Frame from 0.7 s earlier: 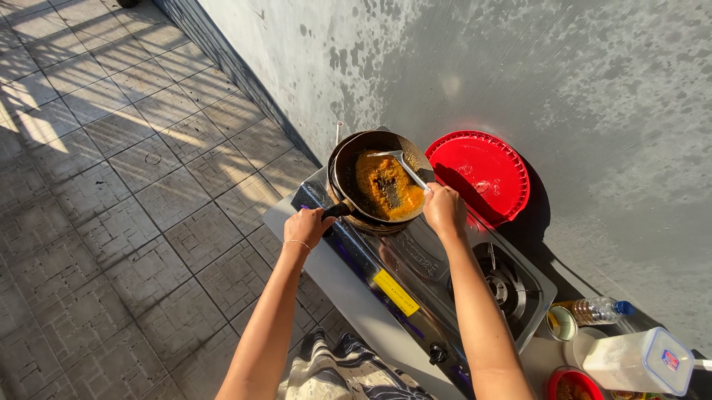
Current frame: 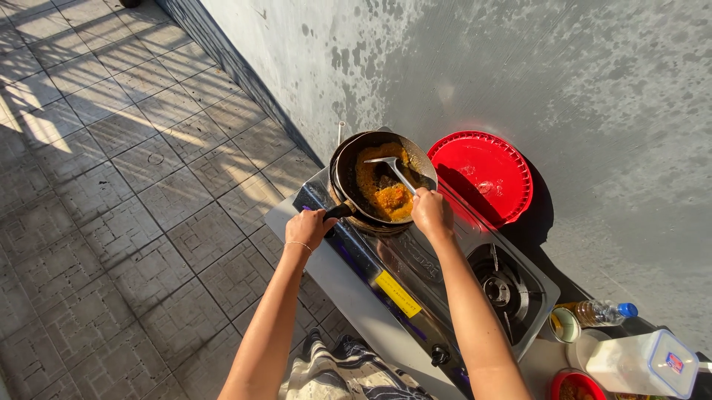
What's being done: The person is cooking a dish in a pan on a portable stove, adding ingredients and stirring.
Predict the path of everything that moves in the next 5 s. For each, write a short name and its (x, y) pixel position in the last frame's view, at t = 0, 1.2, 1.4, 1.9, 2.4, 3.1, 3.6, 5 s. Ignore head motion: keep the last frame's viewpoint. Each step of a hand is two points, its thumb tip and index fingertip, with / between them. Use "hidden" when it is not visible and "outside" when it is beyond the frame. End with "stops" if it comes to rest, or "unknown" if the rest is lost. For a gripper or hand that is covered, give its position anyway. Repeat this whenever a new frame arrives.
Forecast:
metal spatula: (400, 176) (389, 168) (396, 200) (398, 162) (420, 204) (428, 174) (433, 215) (414, 196)
right hand: (419, 196)/(419, 198) (404, 189)/(405, 188) (420, 217)/(419, 212) (412, 178)/(412, 176) (452, 215)/(450, 207) (448, 188)/(447, 189) (460, 225)/(459, 224) (432, 214)/(433, 211)

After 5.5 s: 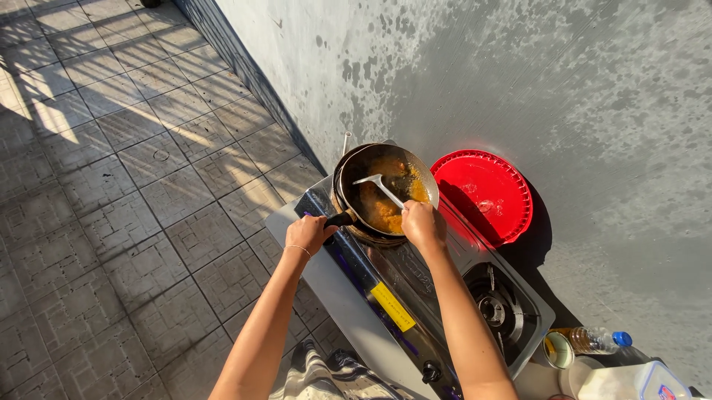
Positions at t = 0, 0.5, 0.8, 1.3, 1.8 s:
metal spatula: (387, 192) (408, 191) (410, 177) (431, 218) (419, 210)
right hand: (405, 210)/(406, 210) (430, 205)/(429, 197) (424, 190)/(424, 185) (461, 227)/(459, 228) (444, 223)/(443, 222)

